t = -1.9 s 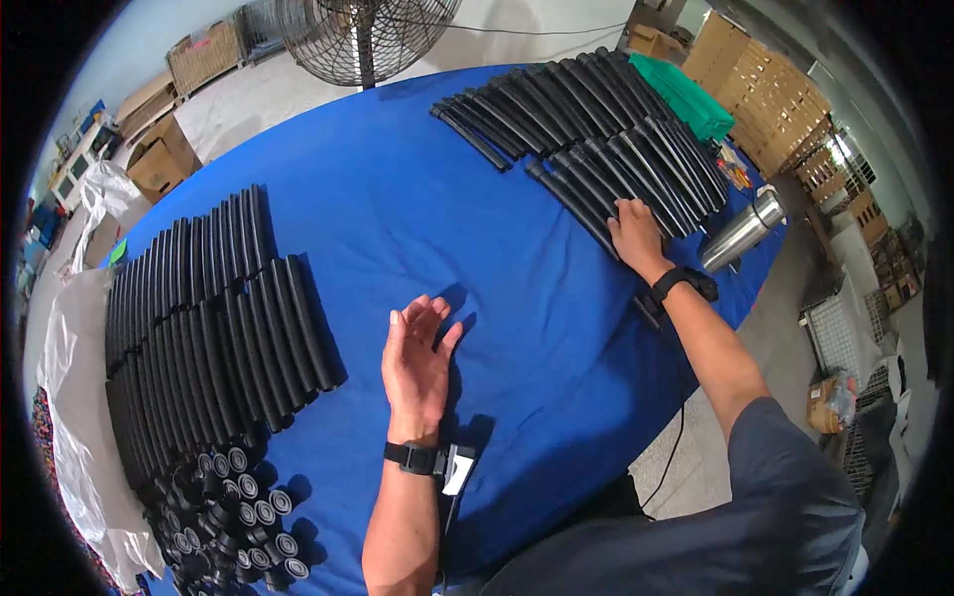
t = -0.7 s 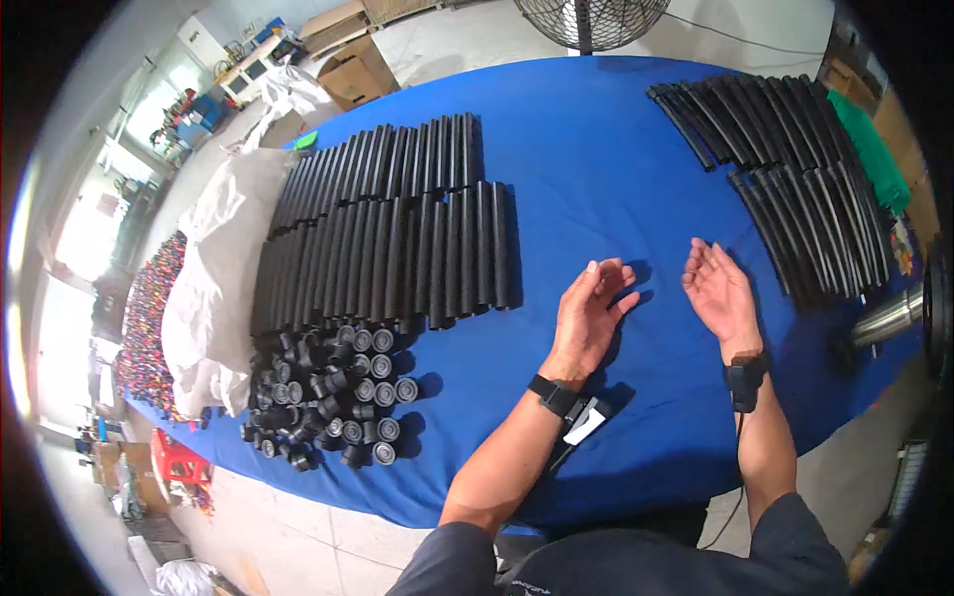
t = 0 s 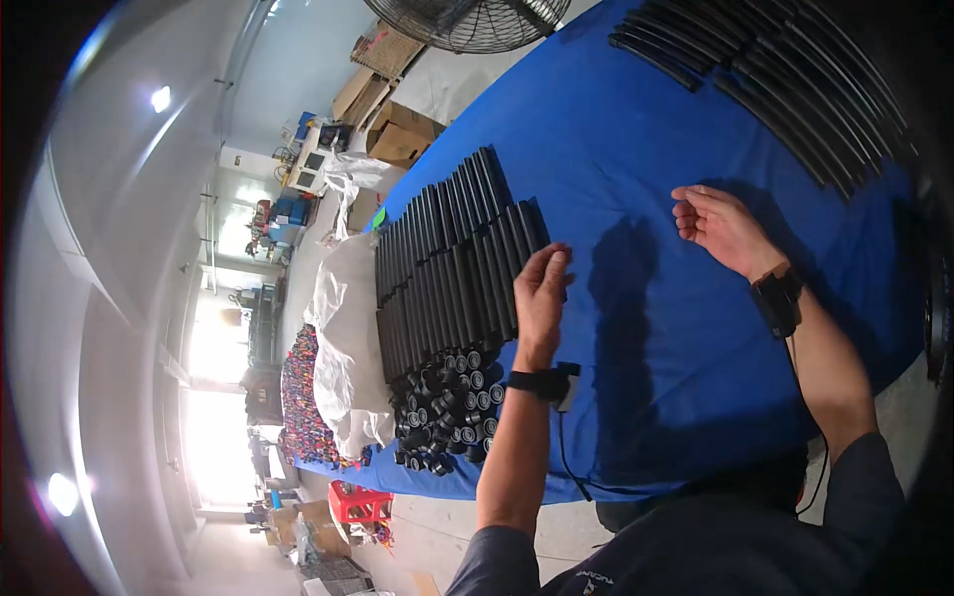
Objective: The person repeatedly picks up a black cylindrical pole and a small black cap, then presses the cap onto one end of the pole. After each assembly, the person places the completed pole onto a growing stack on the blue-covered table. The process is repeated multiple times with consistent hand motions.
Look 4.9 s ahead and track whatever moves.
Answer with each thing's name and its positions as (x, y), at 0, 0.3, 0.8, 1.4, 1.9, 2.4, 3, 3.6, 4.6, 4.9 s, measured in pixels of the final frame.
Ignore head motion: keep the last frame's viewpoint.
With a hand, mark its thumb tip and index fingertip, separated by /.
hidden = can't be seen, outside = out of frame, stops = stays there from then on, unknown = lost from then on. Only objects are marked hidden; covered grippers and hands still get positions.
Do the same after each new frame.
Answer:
batch of black poles: (489, 279) (489, 279) (490, 274) (505, 268) (508, 270) (504, 271) (505, 272) (512, 268) (542, 249) (543, 250)
black pole: (537, 235) (537, 235) (537, 235) (555, 247) (565, 243) (566, 237) (565, 246) (571, 239) (597, 228) (603, 224)
black pole: (523, 238) (523, 238) (524, 254) (541, 245) (550, 242) (547, 232) (550, 246) (556, 239) (581, 230) (589, 226)
left hand: (558, 252)/(563, 244) (554, 274)/(521, 251) (550, 273)/(512, 256) (575, 264)/(538, 242) (588, 262)/(549, 236) (585, 259)/(550, 234) (594, 267)/(545, 243) (601, 259)/(556, 235) (561, 262)/(524, 246) (546, 264)/(509, 252)
right hand: (692, 192)/(680, 197) (688, 193)/(676, 199) (688, 196)/(675, 201) (686, 196)/(675, 200) (687, 196)/(676, 202) (686, 197)/(675, 202) (685, 197)/(674, 202) (687, 197)/(675, 202) (678, 207)/(662, 201) (662, 243)/(649, 224)

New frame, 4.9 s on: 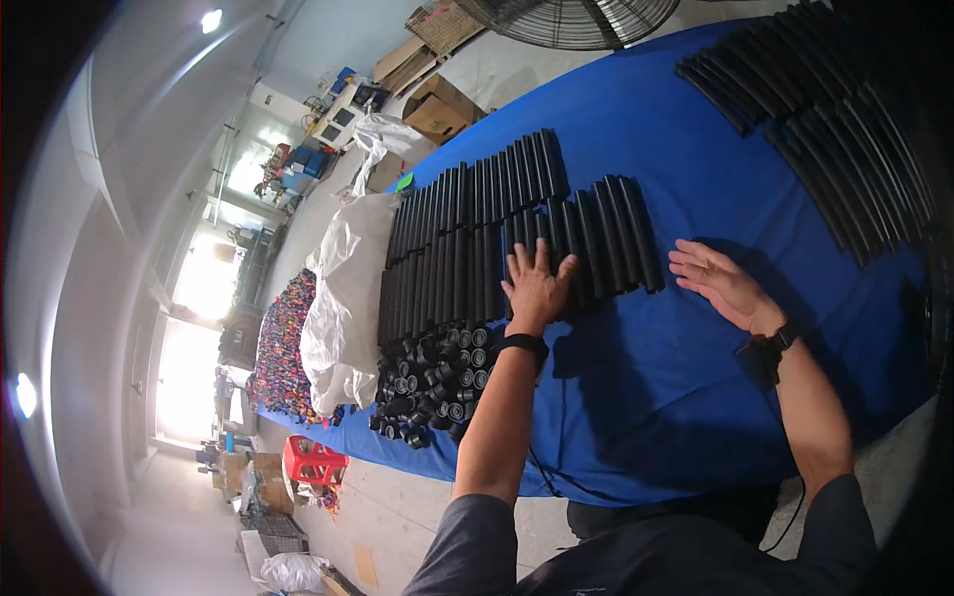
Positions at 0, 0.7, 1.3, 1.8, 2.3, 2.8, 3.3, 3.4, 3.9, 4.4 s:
batch of black poles: (572, 246) (572, 254) (598, 250) (643, 257) (651, 269) (665, 267) (638, 254) stops
black pole: (639, 234) (639, 238) (666, 252) (704, 300) (696, 328) (692, 330) (644, 325) (642, 327) (648, 333) (649, 333)
black pole: (626, 232) (624, 236) (652, 237) (699, 276) (700, 296) (687, 311) (646, 309) stops
left hand: (573, 259)/(537, 240) (530, 262)/(509, 250) (539, 273)/(536, 248) (575, 251)/(586, 224) (598, 236)/(598, 219) (639, 216)/(633, 196) (636, 204)/(637, 188) (619, 193)/(620, 176) (582, 312)/(568, 294) (569, 287)/(561, 275)
right hand: (692, 264)/(680, 245) (640, 236)/(651, 220) (664, 247)/(674, 245) (695, 298)/(711, 289) (710, 335)/(723, 285) (671, 355)/(655, 300) (616, 345)/(620, 288) (623, 343)/(623, 284) (703, 230)/(705, 211) (714, 241)/(709, 224)

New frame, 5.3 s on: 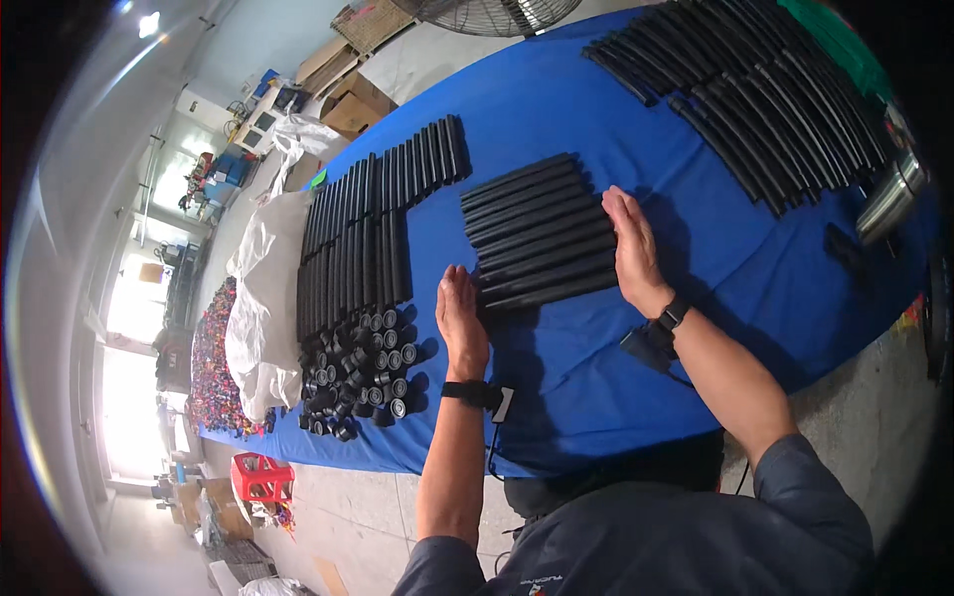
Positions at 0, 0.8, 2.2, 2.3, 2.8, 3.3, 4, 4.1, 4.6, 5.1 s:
black pole: (552, 294) (553, 337) (637, 329) (635, 330) (660, 321) (658, 307) (644, 306) (655, 309) (674, 320) (628, 344)
small black cap: hidden hidden (576, 345) (578, 348) (578, 335) (603, 346) (592, 345) (595, 346) (531, 259) (538, 278)
left hand: (444, 280)/(452, 268) (449, 375)/(452, 349) (588, 333)/(615, 288) (590, 338)/(620, 295) (585, 312)/(612, 271) (620, 330)/(643, 281) (607, 325)/(634, 289) (609, 324)/(637, 286) (494, 241)/(527, 238) (494, 260)/(542, 257)
right hand: (623, 198)/(609, 188) (583, 361)/(567, 322) (651, 355)/(659, 320) (648, 352)/(659, 315) (645, 348)/(646, 330) (700, 296)/(684, 305) (671, 327)/(672, 287) (680, 326)/(682, 290) (676, 347)/(675, 335) (636, 380)/(633, 365)

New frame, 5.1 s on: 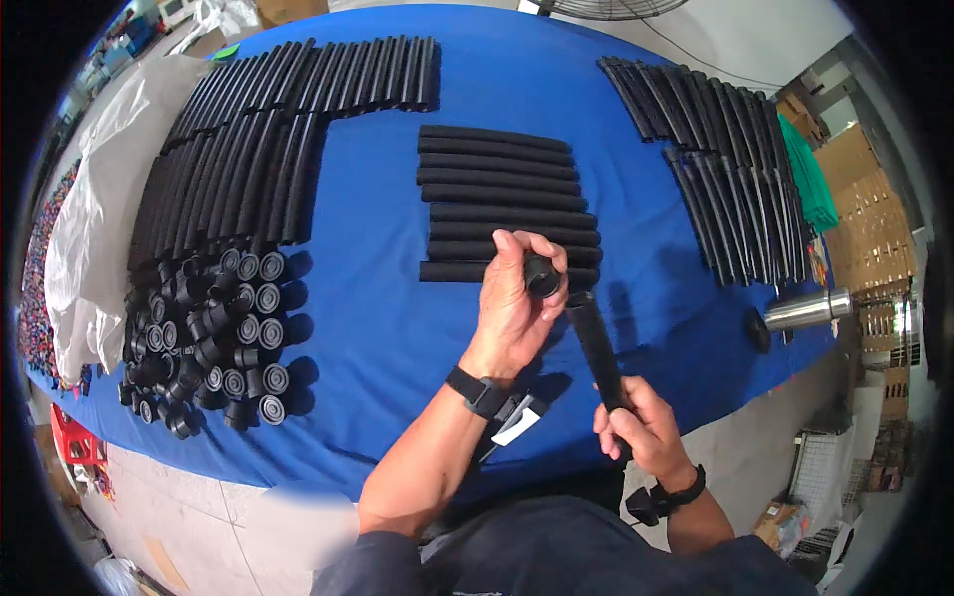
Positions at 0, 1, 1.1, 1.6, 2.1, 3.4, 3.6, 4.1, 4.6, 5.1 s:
black pole: (604, 372) (577, 360) (579, 362) (575, 432) (562, 422) (581, 422) (587, 416) (605, 421) (594, 420) (605, 419)
small black cap: (541, 277) (543, 286) (545, 286) (503, 341) (490, 347) (458, 361) (465, 352) (461, 356) stops
left hand: (488, 234)/(550, 253) (524, 238)/(555, 278) (527, 237)/(557, 275) (441, 288)/(508, 298) (448, 296)/(494, 330) (425, 302)/(462, 327) (431, 303)/(465, 325) (430, 300)/(466, 315) (427, 302)/(458, 319) (424, 301)/(455, 316)
right hand: (614, 412)/(602, 395) (580, 405)/(574, 372) (584, 402)/(582, 364) (591, 429)/(548, 436) (557, 449)/(538, 439) (560, 469)/(534, 428) (555, 472)/(533, 425) (572, 455)/(539, 431) (554, 468)/(545, 474) (572, 450)/(533, 452)

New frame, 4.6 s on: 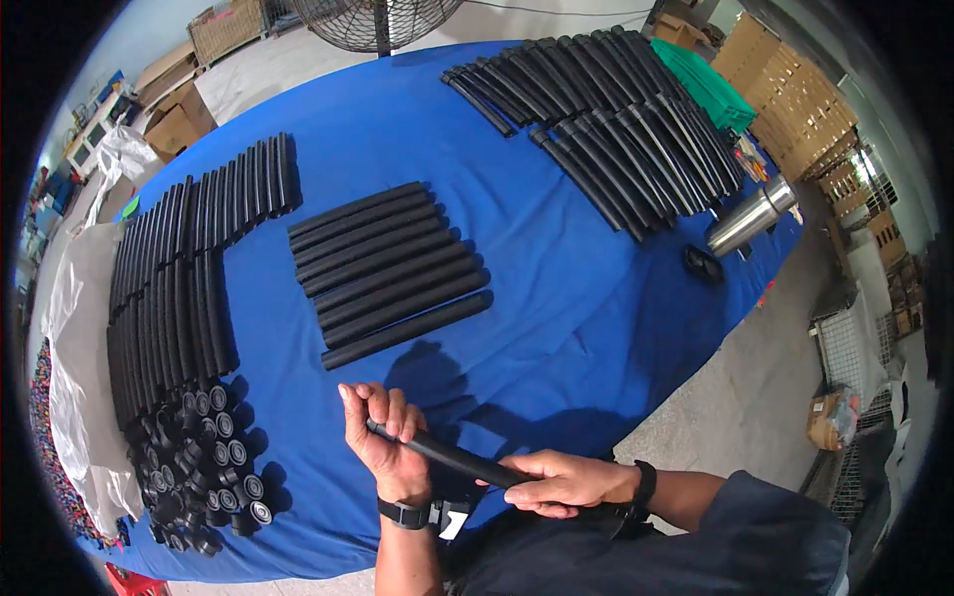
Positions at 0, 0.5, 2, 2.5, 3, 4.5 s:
black pole: (464, 462) (472, 459) (654, 148) (657, 148) (653, 164) hidden
black pole: (408, 329) (408, 329) (408, 329) (408, 329) (408, 329) (517, 333)
small black cap: (374, 426) (372, 426) (625, 107) (632, 110) hidden hidden
left hand: (335, 387)/(361, 394) (328, 390)/(355, 393) (338, 388)/(379, 363) (341, 388)/(380, 369) (294, 415)/(316, 418) (369, 394)/(382, 356)
right hand: (507, 495)/(507, 500) (517, 474)/(487, 484) (663, 178)/(673, 171) (655, 178)/(663, 164) (505, 368)/(483, 321) (540, 384)/(544, 355)

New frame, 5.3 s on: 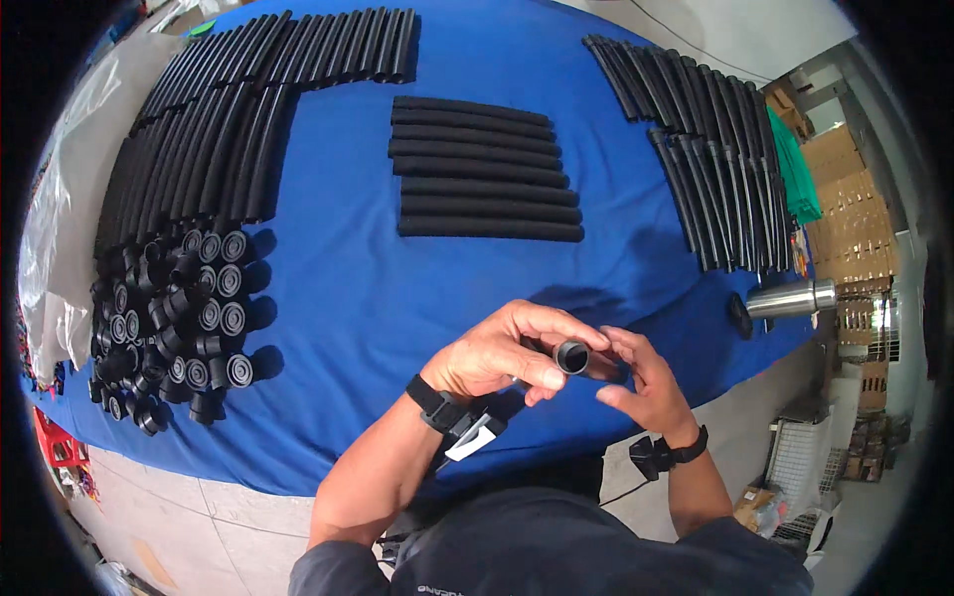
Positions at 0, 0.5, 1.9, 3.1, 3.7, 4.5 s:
black pole: (593, 364) (676, 326) (599, 339) (599, 368) (527, 366) (529, 354)
small black cap: (525, 378) (535, 339) (529, 366) (495, 276) (479, 273) (483, 276)
left hand: (556, 381)/(598, 341) (570, 306)/(589, 279) (573, 340)/(595, 303) (452, 231)/(506, 247) (433, 223)/(487, 249) (450, 226)/(500, 249)
right hand: (593, 395)/(605, 335) (707, 319)/(695, 295) (600, 359)/(612, 333) (618, 391)/(599, 381) (552, 393)/(522, 377) (546, 391)/(549, 341)

